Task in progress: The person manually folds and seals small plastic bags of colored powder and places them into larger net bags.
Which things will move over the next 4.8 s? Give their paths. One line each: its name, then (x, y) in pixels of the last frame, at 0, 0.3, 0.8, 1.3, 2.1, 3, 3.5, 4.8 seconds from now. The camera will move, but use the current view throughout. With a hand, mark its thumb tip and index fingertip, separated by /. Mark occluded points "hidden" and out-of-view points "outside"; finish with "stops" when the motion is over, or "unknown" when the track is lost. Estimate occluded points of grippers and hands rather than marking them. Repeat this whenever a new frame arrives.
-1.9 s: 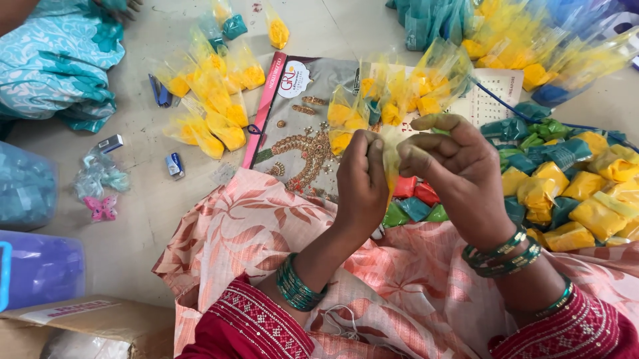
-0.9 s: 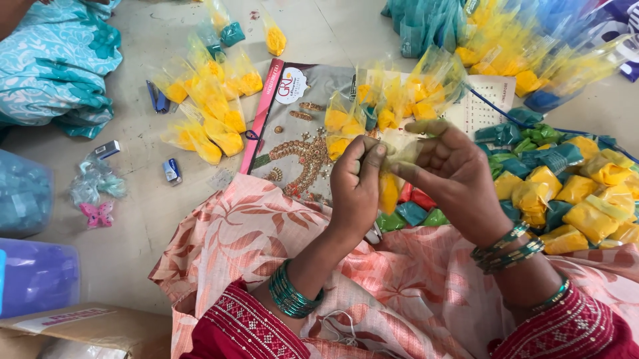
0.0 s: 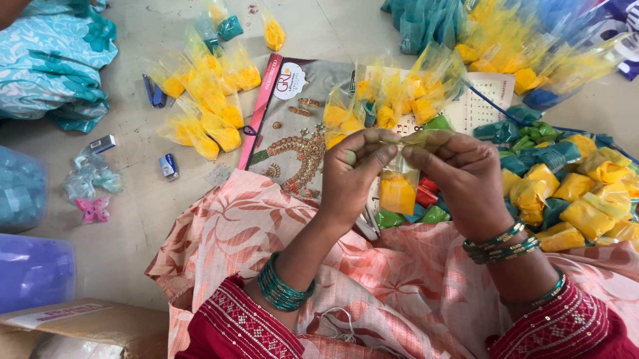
small plastic bag of yellow powder: (397, 189) (399, 189) (400, 185) (401, 188) (396, 190) (395, 190) (390, 177) (378, 171)
left hand: (391, 149)/(396, 141) (385, 148)/(392, 149) (396, 152)/(395, 136) (396, 150)/(399, 138) (393, 152)/(397, 141) (382, 155)/(388, 162) (388, 152)/(395, 158) (351, 139)/(357, 133)
right hand: (415, 154)/(412, 147) (429, 148)/(417, 148) (416, 155)/(413, 142) (418, 153)/(413, 143) (424, 162)/(412, 151) (415, 167)/(407, 155) (411, 165)/(403, 148) (387, 166)/(390, 164)

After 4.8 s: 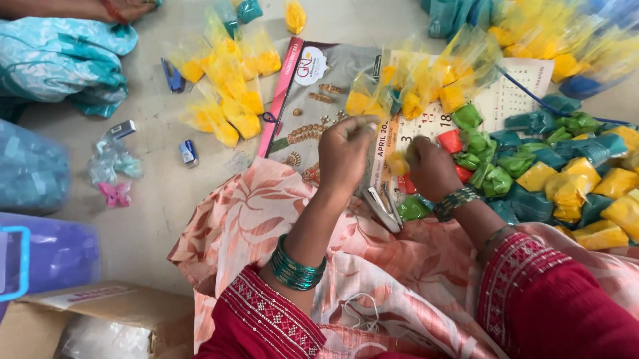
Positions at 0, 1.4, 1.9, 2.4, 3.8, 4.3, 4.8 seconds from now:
small plastic bag of yellow powder: (397, 163) (405, 149) (406, 148) (398, 160) (421, 174) (418, 158) (416, 161)
left hand: (372, 129)/(377, 124) (377, 133)/(383, 128) (378, 135)/(385, 129) (378, 137)/(383, 132) (426, 156)/(424, 160) (417, 135)/(420, 143) (410, 137)/(418, 144)
right hand: (406, 158)/(409, 156) (417, 156)/(410, 147) (417, 155)/(408, 143) (413, 154)/(407, 143) (438, 155)/(440, 152) (450, 142)/(439, 138) (444, 140)/(440, 129)

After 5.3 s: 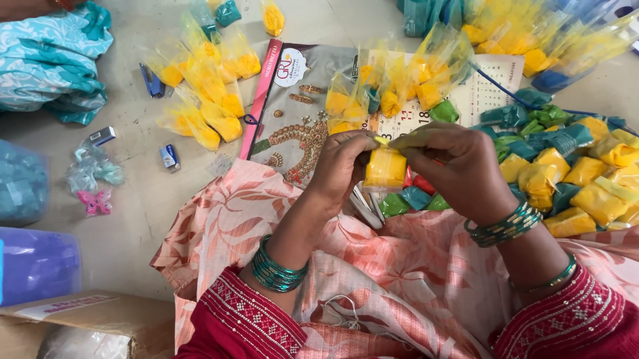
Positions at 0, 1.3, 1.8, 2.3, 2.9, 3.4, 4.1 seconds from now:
small plastic bag of yellow powder: (385, 168) (385, 160) (380, 138) (375, 142) (362, 138) (348, 139) (369, 149)
silver and white stapler: (366, 209) (366, 209) (366, 209) (366, 209) (366, 209) (352, 196) (404, 176)
left hand: (370, 140)/(378, 145) (383, 144)/(381, 140) (390, 135)/(390, 123) (380, 124)/(380, 112) (375, 126)/(375, 124) (350, 123)/(356, 123) (385, 145)/(385, 147)
right hand: (408, 152)/(399, 142) (397, 149)/(396, 140) (401, 139)/(403, 135) (396, 141)/(401, 133) (391, 146)/(392, 141) (341, 205)/(361, 191) (397, 191)/(388, 169)

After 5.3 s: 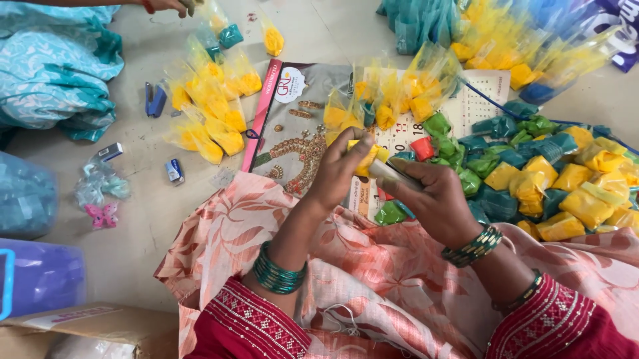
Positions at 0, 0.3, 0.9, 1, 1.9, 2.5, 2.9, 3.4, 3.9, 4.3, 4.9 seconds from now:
small plastic bag of yellow powder: (368, 158) (354, 151) (393, 144) (505, 121) hidden hidden hidden hidden hidden hidden hidden
silver and white stapler: (394, 177) (377, 186) (370, 220) stops
small plastic bag of teal powder: (367, 113) (367, 113) (367, 113) (367, 113) (377, 117) (393, 147) (396, 138) (400, 138) (407, 153) (437, 144) (437, 151)
left hand: (366, 138)/(372, 144) (348, 128)/(353, 138) (370, 134)/(375, 137) (367, 137)/(370, 141) (330, 143)/(332, 144) (369, 151)/(385, 139) (370, 147)/(386, 131) (374, 149)/(381, 136) (379, 161)/(377, 156) (396, 174)/(407, 160) (403, 171)/(399, 173)
right hand: (383, 185)/(383, 167) (367, 198)/(372, 175) (420, 147)/(425, 152) (496, 126)/(498, 125) (389, 124)/(388, 123) (433, 143)/(432, 135) (413, 132)/(429, 122) (408, 132)/(415, 123) (415, 132)/(421, 124) (446, 104)/(456, 104) (460, 106)/(469, 100)

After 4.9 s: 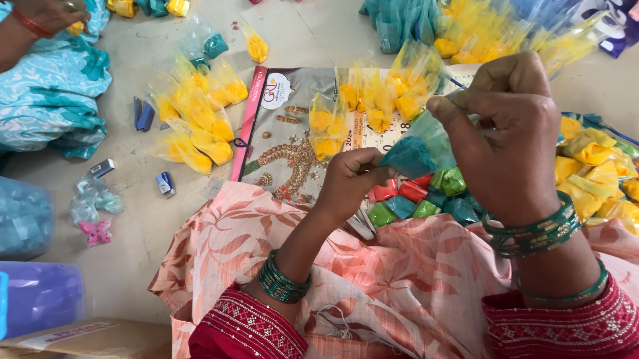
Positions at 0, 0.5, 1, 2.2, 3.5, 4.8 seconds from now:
small plastic bag of teal powder: (412, 155) (396, 151) (403, 165) (413, 148) (422, 144) (380, 166)
left hand: (389, 172)/(386, 175) (372, 171)/(385, 164) (375, 184)/(388, 178) (395, 179)/(402, 180) (388, 169)/(391, 154) (383, 161)/(373, 155)
right hand: (435, 107)/(444, 101) (435, 157)/(448, 127) (452, 158)/(464, 126) (452, 144)/(468, 126) (397, 171)/(403, 158) (373, 194)/(372, 179)

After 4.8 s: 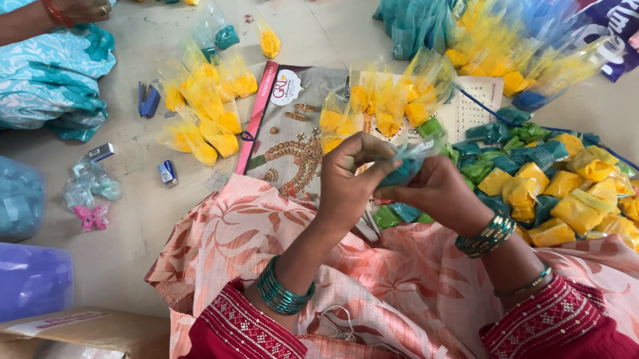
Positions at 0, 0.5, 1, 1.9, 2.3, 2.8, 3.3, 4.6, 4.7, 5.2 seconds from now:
small plastic bag of teal powder: (400, 170) (388, 172) (366, 162) (381, 172) (387, 180) (392, 184) (394, 182) (411, 191) (405, 189) (391, 182)
left hand: (399, 165)/(390, 158) (379, 142)/(370, 131) (349, 135)/(357, 140) (361, 144)/(371, 153) (374, 151)/(386, 160) (379, 152)/(390, 159) (378, 152)/(387, 159) (394, 161)/(390, 172) (388, 160)/(386, 172) (370, 151)/(378, 159)
right hand: (385, 197)/(384, 182) (385, 201)/(378, 184) (383, 186)/(398, 163) (374, 180)/(382, 158) (390, 167)/(400, 159) (396, 163)/(407, 158) (398, 162)/(407, 159) (452, 149)/(442, 143) (450, 142)/(443, 134) (399, 169)/(407, 162)

